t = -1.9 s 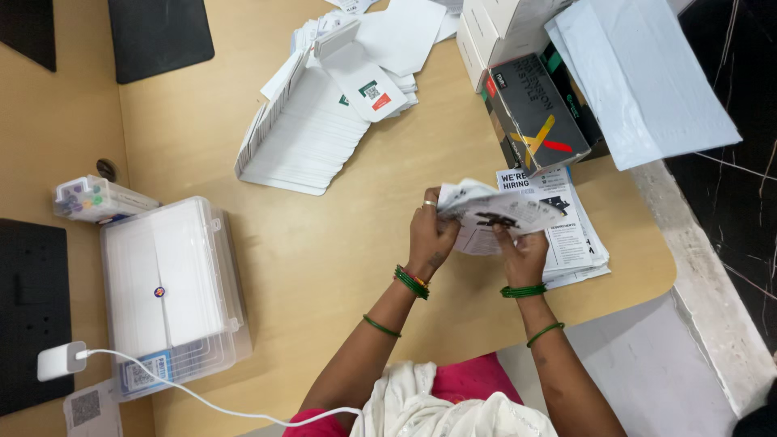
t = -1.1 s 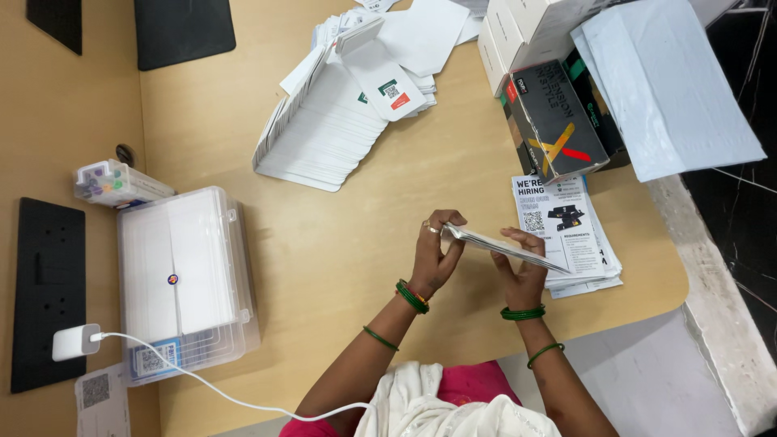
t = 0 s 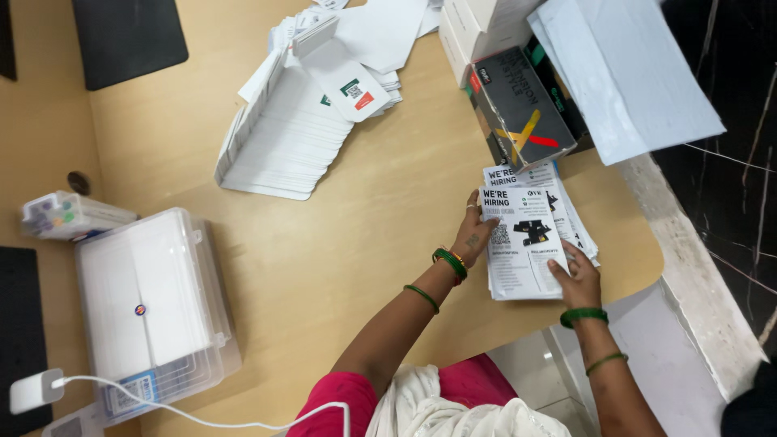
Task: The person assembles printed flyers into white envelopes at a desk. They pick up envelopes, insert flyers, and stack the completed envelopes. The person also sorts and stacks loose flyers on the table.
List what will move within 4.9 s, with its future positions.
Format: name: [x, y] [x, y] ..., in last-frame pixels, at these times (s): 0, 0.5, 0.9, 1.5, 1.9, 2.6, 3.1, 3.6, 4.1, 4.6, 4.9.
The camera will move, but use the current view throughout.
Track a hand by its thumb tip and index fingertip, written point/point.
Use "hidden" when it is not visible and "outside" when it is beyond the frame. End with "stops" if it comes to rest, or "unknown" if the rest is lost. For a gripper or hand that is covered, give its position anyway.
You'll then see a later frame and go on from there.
bunch of printed hiring flyers: [522, 240] [537, 225] [533, 217] [520, 226] [520, 226] [520, 226] [520, 226] hidden hidden hidden hidden
dark gray box with yellow and red X: [522, 109] [522, 109] [522, 109] [514, 108] [532, 138] [551, 209] [575, 208] stops
bunch of white folded envelopes: [344, 75] [344, 75] [344, 75] [344, 75] [344, 75] [344, 75] [344, 75] [337, 78] [342, 105] [352, 183] [336, 237]
left hand: [497, 222]/[478, 191] [531, 246]/[503, 218] [530, 250]/[499, 217] [517, 264]/[510, 218] [521, 262]/[508, 216] [519, 259]/[503, 217] [398, 235]/[376, 218] [329, 221]/[292, 204] [337, 226]/[305, 208] [331, 231]/[310, 217] [328, 238]/[333, 235]
right hand: [549, 262]/[559, 240] [568, 233]/[587, 214] [523, 203]/[552, 168] [496, 167]/[533, 121] [518, 192]/[553, 156] [535, 262]/[572, 225] [460, 255]/[476, 216] [352, 134]/[362, 92] [339, 136]/[344, 92] [372, 209]/[350, 178] [379, 245]/[368, 218]

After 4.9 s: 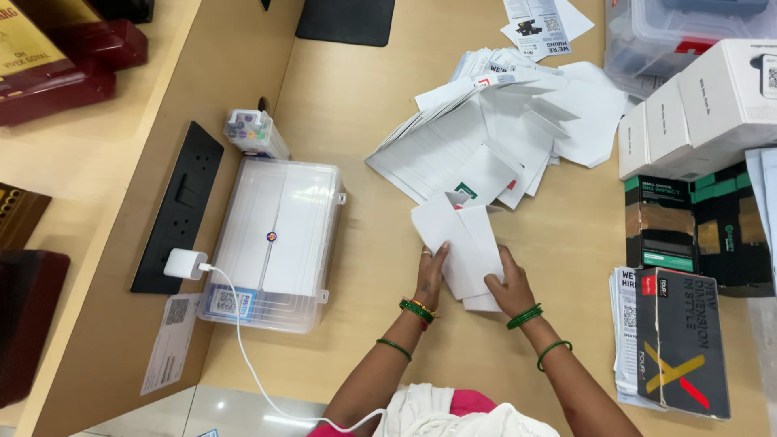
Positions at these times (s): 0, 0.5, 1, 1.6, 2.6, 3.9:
bunch of white folded envelopes: [464, 249] [488, 269] [500, 284] [577, 234] [596, 209] [596, 209]
bunch of white folded envelopes: [483, 180] [483, 180] [483, 180] [483, 180] [487, 188] [445, 247]
left hand: [446, 245]/[443, 244] [464, 288]/[466, 259] [467, 306]/[465, 282] [476, 290]/[474, 267] [460, 234]/[446, 206] [434, 218]/[433, 202]
right hand: [490, 274]/[490, 246] [486, 294]/[489, 279] [495, 312]/[497, 301] [551, 250]/[572, 245] [496, 186]/[527, 170] [473, 227]/[446, 205]

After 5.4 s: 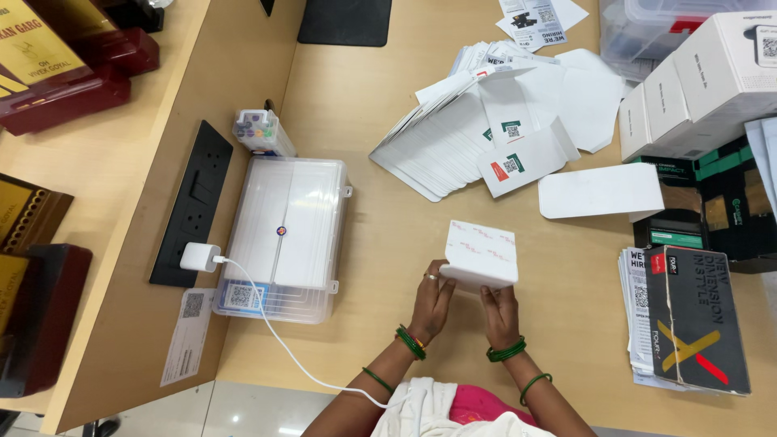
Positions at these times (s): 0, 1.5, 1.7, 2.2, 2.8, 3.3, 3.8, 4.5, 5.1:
bunch of white folded envelopes: [481, 257] [611, 191] [607, 191] [606, 191] [584, 216] stops
bunch of white folded envelopes: [526, 161] [526, 161] [526, 161] [526, 161] [530, 165] [519, 177] [455, 261] [454, 305] [460, 342]
large fanned pile of white envelopes: [431, 146] [431, 146] [431, 146] [431, 146] [431, 146] [431, 146] [404, 179] [404, 191] [404, 191]
left hand: [450, 279]/[450, 265] [449, 301]/[460, 273] [453, 295]/[462, 281] [463, 288]/[468, 278] [467, 296]/[471, 290] [468, 291]/[465, 297] [431, 255]/[405, 232] [440, 277]/[412, 240] [470, 333]/[482, 304]
right hand: [487, 289]/[491, 267] [598, 211]/[599, 207] [596, 210]/[588, 218] [597, 203]/[593, 201] [499, 186]/[516, 175] [472, 166]/[500, 140] [435, 281]/[444, 238] [460, 336]/[474, 289] [477, 317]/[482, 291]

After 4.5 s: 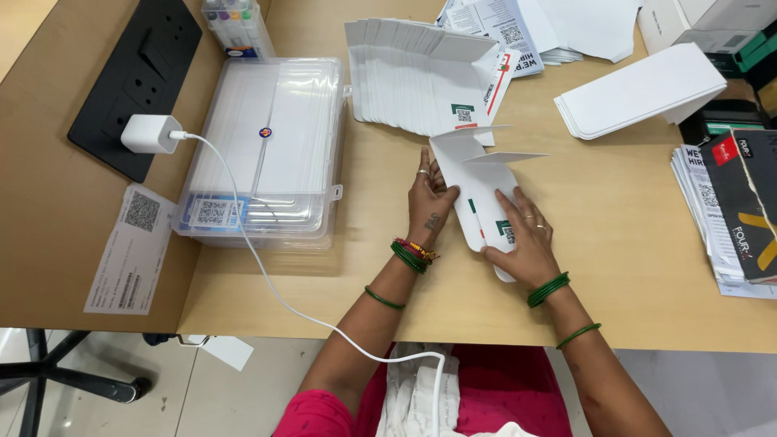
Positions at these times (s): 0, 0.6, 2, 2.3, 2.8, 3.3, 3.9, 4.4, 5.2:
bunch of white folded envelopes: [483, 197] [507, 211] [712, 34] [663, 80] [644, 94] [637, 70] [645, 81] stops
bunch of white folded envelopes: [461, 97] [461, 97] [461, 97] [461, 97] [461, 97] [461, 97] [483, 127] [513, 190] [582, 195]
left hand: [456, 187]/[420, 148] [508, 221]/[525, 174] [502, 201]/[482, 149] [503, 202]/[485, 151] [506, 202]/[488, 157] [461, 156]/[434, 122] [472, 183]/[477, 172] [478, 186]/[466, 161] [524, 199]/[519, 161]
right hand: [484, 255]/[499, 193] [510, 214]/[511, 189] [676, 75]/[720, 57] [646, 104]/[667, 95] [625, 124]/[622, 139] [580, 93]/[594, 110] [459, 161]/[479, 131] [495, 229]/[516, 188] [541, 195]/[540, 183]

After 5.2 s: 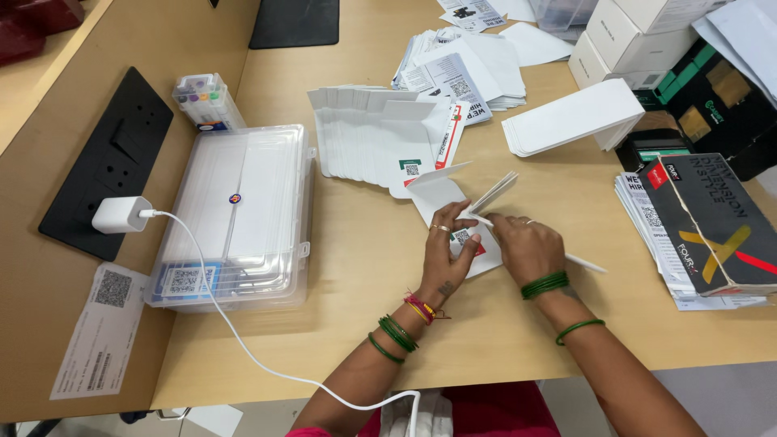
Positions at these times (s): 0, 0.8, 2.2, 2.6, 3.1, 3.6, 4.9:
bunch of white folded envelopes: [522, 231] [553, 208] [569, 116] stops
white envelope with QR code: [454, 225] [454, 225] [451, 218] [449, 219] [436, 197] [420, 165] hidden
bunch of white folded envelopes: hidden hidden hidden hidden [401, 141] [395, 155] [496, 258]
left hand: [478, 236]/[468, 201] [525, 241]/[503, 200] [485, 233]/[471, 199] [481, 230]/[470, 198] [411, 200]/[383, 173] [411, 201]/[377, 176] [463, 220]/[482, 205]
right hand: [497, 229]/[494, 218] [546, 234]/[586, 207] [560, 134]/[557, 143] [559, 131]/[547, 158] [431, 154]/[433, 142] [420, 124]/[407, 99] [497, 208]/[522, 180]

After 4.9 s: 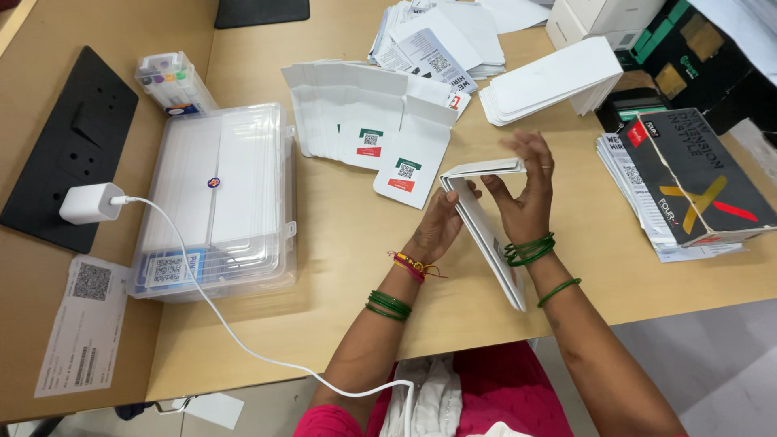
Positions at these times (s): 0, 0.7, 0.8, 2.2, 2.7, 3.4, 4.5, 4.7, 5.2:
bunch of white folded envelopes: [486, 225] [495, 187] [496, 186] [557, 74] [549, 73] stops
bunch of white folded envelopes: [414, 158] [414, 158] [414, 158] [414, 158] [414, 158] [418, 163] [446, 212] [448, 223] [472, 191]
left hand: [451, 190]/[468, 175] [520, 234]/[466, 158] [520, 235]/[466, 158] [468, 214]/[441, 176] [433, 172]/[391, 140] [381, 151]/[355, 138] [399, 168]/[386, 138] [406, 174]/[442, 154] [476, 194]/[436, 152]
right hand: [484, 175]/[508, 145] [494, 241]/[493, 235] [497, 243]/[499, 241] [573, 87]/[557, 114] [585, 114]/[569, 46] [441, 140]/[447, 93] [471, 158]/[470, 145] [469, 163]/[475, 144] [484, 226]/[507, 192]

